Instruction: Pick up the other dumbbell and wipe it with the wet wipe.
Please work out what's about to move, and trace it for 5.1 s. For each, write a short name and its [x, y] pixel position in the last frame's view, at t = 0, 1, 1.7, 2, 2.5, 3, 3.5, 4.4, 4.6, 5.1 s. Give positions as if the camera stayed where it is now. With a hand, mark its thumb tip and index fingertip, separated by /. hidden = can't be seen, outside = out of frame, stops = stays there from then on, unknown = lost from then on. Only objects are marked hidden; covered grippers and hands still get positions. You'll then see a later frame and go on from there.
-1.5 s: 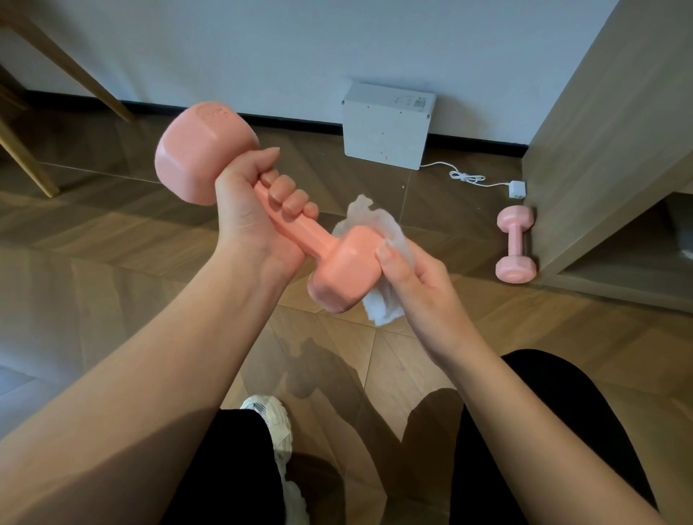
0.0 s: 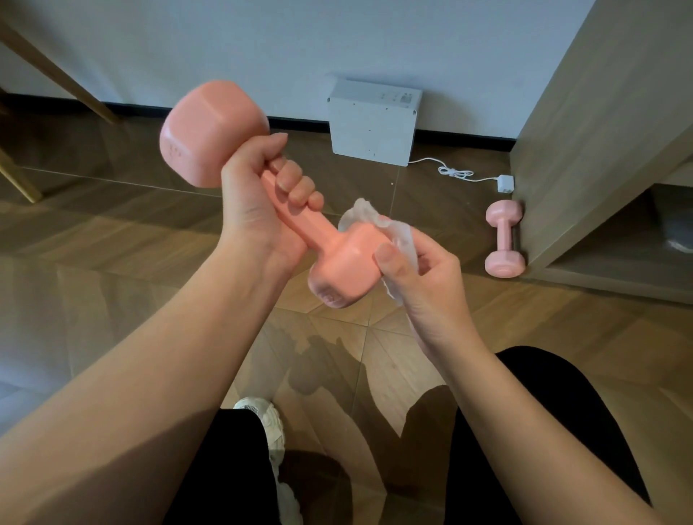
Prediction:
pink dumbbell: [284, 203] [270, 209] [277, 215] [280, 210] [292, 216] [299, 200] [289, 214] [276, 214] [278, 215] [297, 205]
white wet wipe: [390, 238] [383, 247] [384, 242] [374, 245] [400, 237] [400, 270] [393, 242] [369, 244] [361, 235] [410, 228]
left hand: [291, 141]/[270, 171] [272, 144]/[253, 177] [279, 152]/[263, 179] [280, 151]/[267, 175] [294, 167]/[278, 179] [305, 134]/[281, 168] [290, 156]/[270, 179] [277, 162]/[262, 182] [277, 160]/[265, 182] [298, 150]/[278, 179]
right hand: [382, 245]/[364, 232] [365, 255]/[345, 259] [323, 295]/[350, 235] [332, 286]/[361, 218] [368, 252]/[361, 245] [404, 225]/[365, 231] [348, 271]/[350, 240] [355, 250]/[356, 222] [315, 300]/[350, 211] [382, 245]/[380, 223]

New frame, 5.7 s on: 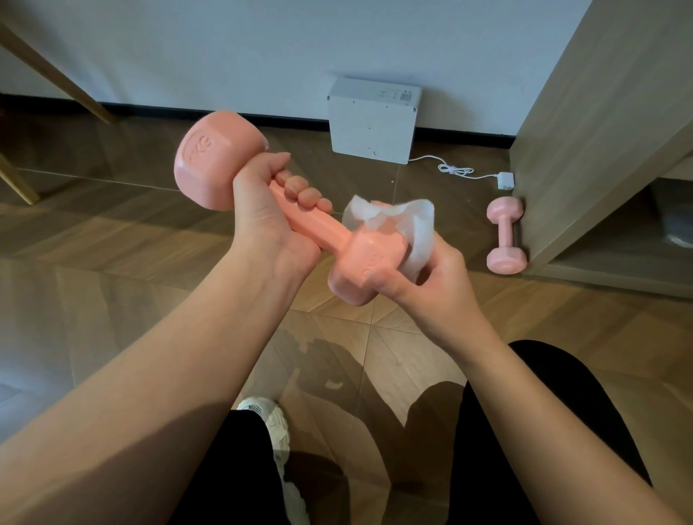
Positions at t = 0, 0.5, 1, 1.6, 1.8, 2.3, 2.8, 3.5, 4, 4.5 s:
pink dumbbell: [299, 213] [297, 220] [290, 205] [305, 216] [312, 219] [330, 224] [323, 216] [325, 212] [320, 218] [311, 217]
white wet wipe: [405, 225] [400, 236] [394, 234] [353, 287] [358, 295] [364, 296] [366, 282] [385, 280] [375, 284] [361, 289]
left hand: [295, 160]/[280, 181] [294, 162]/[284, 185] [292, 144]/[277, 167] [335, 170]/[319, 183] [353, 174]/[332, 194] [391, 189]/[347, 216] [368, 166]/[332, 195] [361, 153]/[336, 177] [350, 170]/[328, 191] [341, 168]/[326, 185]
right hand: [365, 265]/[371, 230] [344, 293]/[365, 228] [372, 259]/[367, 216] [334, 256]/[336, 250] [335, 259]/[325, 269] [333, 260]/[326, 269] [372, 251]/[345, 258] [338, 332]/[343, 263] [346, 324]/[346, 269] [332, 314]/[342, 275]

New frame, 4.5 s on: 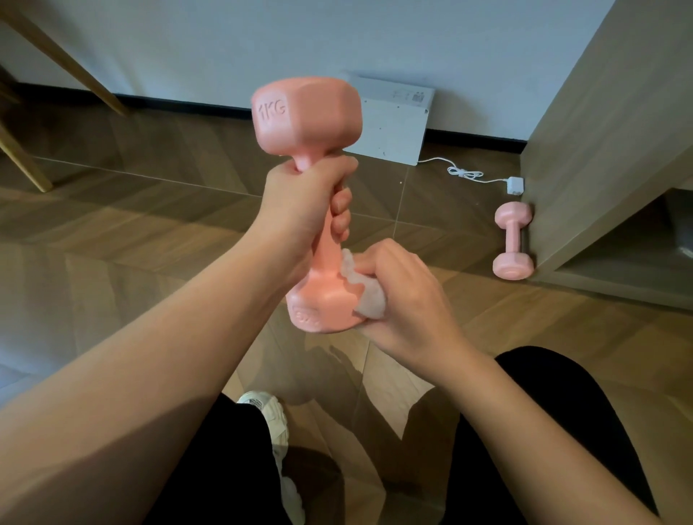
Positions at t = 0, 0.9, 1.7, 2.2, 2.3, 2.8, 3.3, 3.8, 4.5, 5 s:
pink dumbbell: [321, 214] [318, 218] [319, 212] [340, 82] [355, 8] outside outside outside [301, 45] [322, 58]
white wet wipe: [367, 288] [377, 284] [379, 280] [412, 174] [448, 121] [388, 42] [401, 110] [425, 101] [393, 153] [407, 154]
left hand: [352, 167]/[337, 184] [347, 174]/[323, 195] [350, 163]/[335, 175] [380, 6]/[379, 20] outside outside outside outside outside outside
right hand: [337, 312]/[348, 274] [341, 322]/[348, 272] [346, 312]/[350, 263] [345, 250]/[379, 180] [362, 207]/[393, 118] [345, 80]/[337, 2] [381, 119]/[362, 78] [358, 188]/[362, 102] [392, 169]/[383, 137] [405, 186]/[377, 136]

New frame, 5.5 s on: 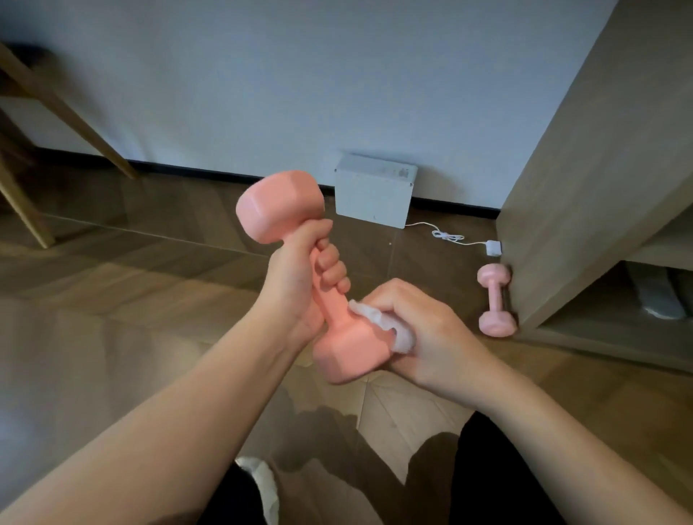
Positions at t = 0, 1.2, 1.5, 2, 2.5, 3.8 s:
pink dumbbell: [319, 281] [325, 300] [339, 294] [345, 295] [326, 292] [338, 280]
white wet wipe: [387, 324] [381, 352] [398, 339] [414, 340] [369, 359] [365, 349]
left hand: [334, 223]/[319, 246] [349, 259]/[329, 279] [353, 250]/[331, 269] [368, 247]/[362, 261] [353, 254]/[336, 271] [376, 248]/[356, 265]
right hand: [357, 349]/[358, 314] [353, 401]/[348, 337] [375, 405]/[362, 330] [384, 391]/[378, 328] [354, 380]/[348, 335] [358, 327]/[364, 323]

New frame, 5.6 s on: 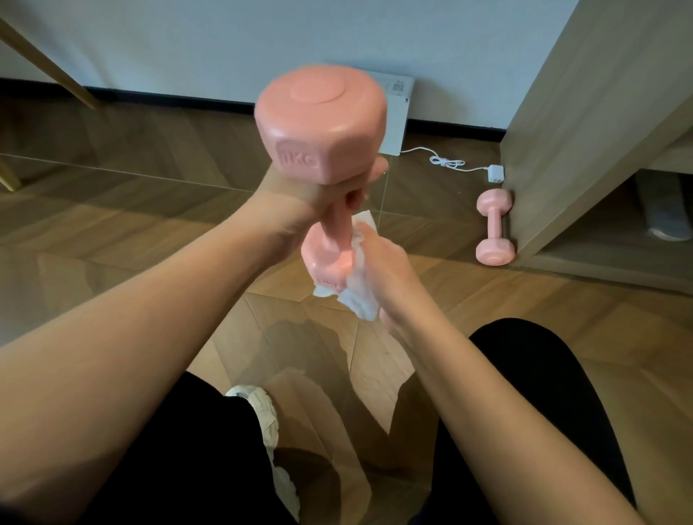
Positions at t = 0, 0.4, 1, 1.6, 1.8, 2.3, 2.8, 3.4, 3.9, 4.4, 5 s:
pink dumbbell: [327, 189] [341, 200] [346, 197] [343, 201] [340, 202] [360, 209] [348, 181] [354, 172] [363, 215] [353, 269] [350, 273]
white wet wipe: [356, 277] [355, 289] [354, 291] [364, 288] [365, 286] [376, 307] [382, 284] [389, 277] [422, 225] [432, 181] [433, 187]
left hand: [376, 173]/[357, 190] [402, 178]/[371, 207] [397, 168]/[378, 190] [388, 158]/[361, 181] [373, 163]/[358, 180] [413, 187]/[402, 191] [391, 143]/[369, 156] [384, 133]/[364, 155] [399, 178]/[389, 182] [394, 247]/[388, 249] [396, 256]/[380, 265]
right hand: [346, 231]/[331, 245] [340, 241]/[322, 249] [343, 247]/[326, 250] [344, 251]/[328, 256] [347, 254]/[332, 254] [348, 277]/[333, 264] [350, 241]/[357, 227] [389, 223]/[361, 215] [438, 206]/[413, 205] [434, 188]/[405, 176] [427, 188]/[396, 213]

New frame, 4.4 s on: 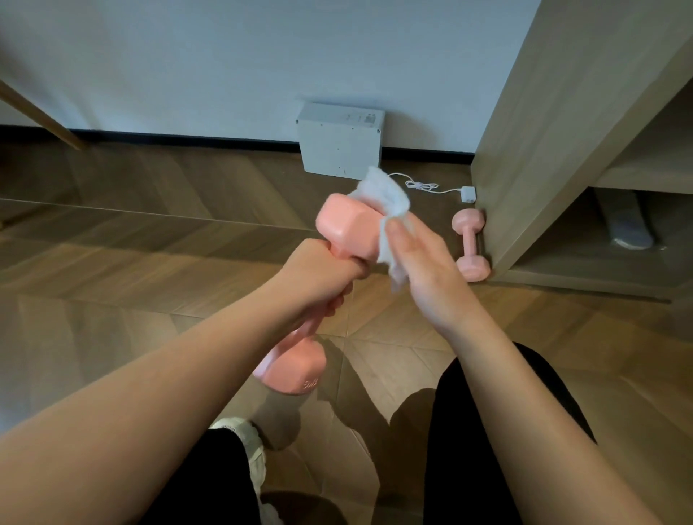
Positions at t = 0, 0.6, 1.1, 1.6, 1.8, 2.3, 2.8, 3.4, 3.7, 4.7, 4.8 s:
pink dumbbell: [323, 296] [321, 299] [315, 299] [321, 305] [328, 322] [313, 276] [323, 286] [331, 300] [350, 298] [407, 280] [397, 280]
white wet wipe: [387, 211] [387, 217] [377, 230] [382, 239] [382, 242] [398, 289] [398, 288] [390, 268] [410, 243] [467, 171] [471, 177]
left hand: [361, 272]/[355, 275] [364, 281]/[349, 290] [353, 288]/[341, 299] [364, 298]/[352, 304] [365, 315]/[359, 317] [338, 266]/[341, 272] [339, 281]/[349, 265] [355, 283]/[348, 287] [385, 297]/[378, 296] [462, 280]/[435, 279] [443, 284]/[425, 279]
right hand: [388, 217]/[362, 207] [383, 217]/[354, 243] [386, 229]/[364, 254] [393, 239]/[386, 264] [397, 236]/[374, 250] [394, 246]/[379, 282] [389, 245]/[367, 262] [387, 233]/[371, 242] [421, 229]/[372, 217] [488, 197]/[418, 195] [478, 199]/[416, 197]

